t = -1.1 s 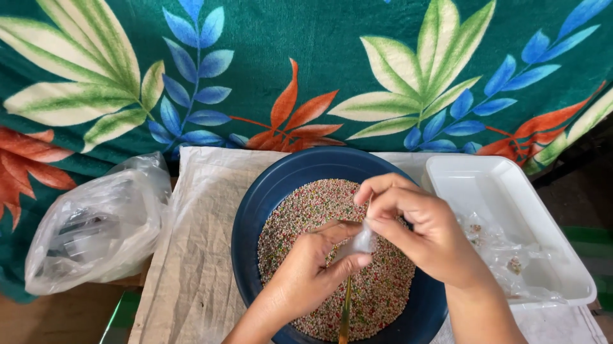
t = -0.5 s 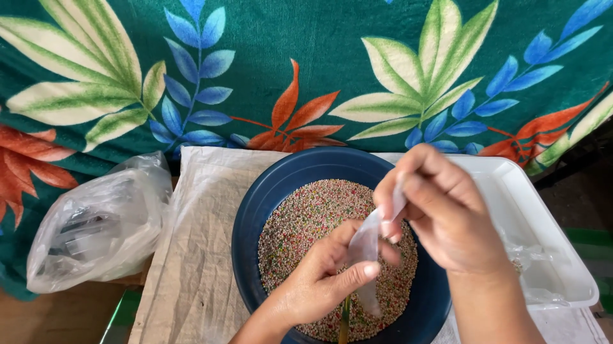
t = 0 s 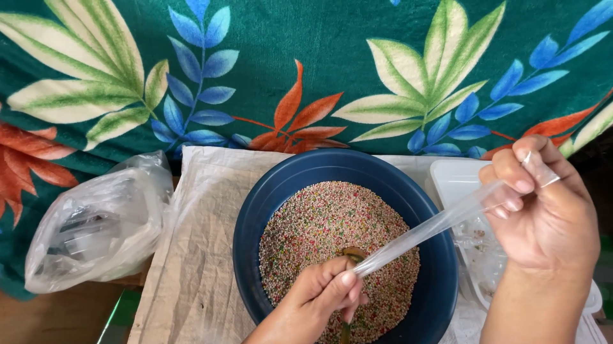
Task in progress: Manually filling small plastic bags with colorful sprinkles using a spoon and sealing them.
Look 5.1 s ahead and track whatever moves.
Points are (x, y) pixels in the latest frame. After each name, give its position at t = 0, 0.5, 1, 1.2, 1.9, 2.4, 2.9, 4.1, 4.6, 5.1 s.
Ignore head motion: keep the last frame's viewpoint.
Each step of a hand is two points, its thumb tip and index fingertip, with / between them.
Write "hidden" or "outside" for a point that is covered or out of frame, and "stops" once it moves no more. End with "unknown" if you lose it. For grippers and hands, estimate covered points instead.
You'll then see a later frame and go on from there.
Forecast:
small clear plastic bag: (421, 232) (332, 272) (344, 259) (354, 250) (342, 300) (332, 252) (343, 261) (347, 261) (348, 280) (367, 294)
left hand: (356, 272)/(355, 300) (331, 269)/(328, 282) (297, 248)/(297, 276) (287, 239)/(292, 263) (365, 302)/(362, 275) (344, 259)/(337, 265) (353, 280)/(353, 278) (345, 273)/(320, 225) (371, 292)/(360, 264) (369, 297)/(368, 283)
right hand: (522, 158)/(518, 161) (347, 267)/(337, 227) (392, 268)/(394, 276) (422, 252)/(424, 271) (363, 285)/(370, 303) (333, 291)/(341, 271) (357, 267)/(361, 268) (359, 288)/(360, 289) (361, 282)/(361, 283) (391, 279)/(390, 272)

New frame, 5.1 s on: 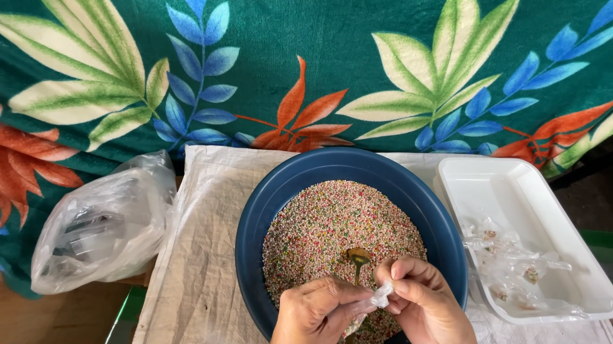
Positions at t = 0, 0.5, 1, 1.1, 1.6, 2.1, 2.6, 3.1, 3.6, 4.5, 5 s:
small clear plastic bag: (372, 302) (529, 227) hidden hidden hidden hidden hidden hidden hidden hidden hidden
small clear plastic bag: hidden hidden hidden hidden (179, 204) (319, 269) (327, 263) (335, 255) (329, 254) stops
gold spoon: (357, 272) (357, 272) (357, 272) (350, 286) (358, 254) (367, 297) (440, 246) (429, 235) (369, 295) (394, 254) (430, 226)
left hand: (374, 307)/(372, 292) (272, 254)/(268, 224) (126, 248)/(138, 235) (129, 237)/(138, 235) (174, 200)/(168, 189) (330, 262)/(322, 256) (333, 273)/(324, 244) (335, 273)/(328, 242) (330, 265)/(324, 239) (328, 263)/(317, 223) (325, 266)/(314, 221)
right hand: (397, 286)/(396, 278) (561, 249)/(561, 240) (362, 338)/(345, 325) outside/(333, 340) (387, 279)/(371, 270) (395, 273)/(385, 257) (503, 235)/(505, 219) (520, 232)/(531, 223) (407, 263)/(396, 267) (439, 236)/(428, 232) (504, 217)/(496, 206)

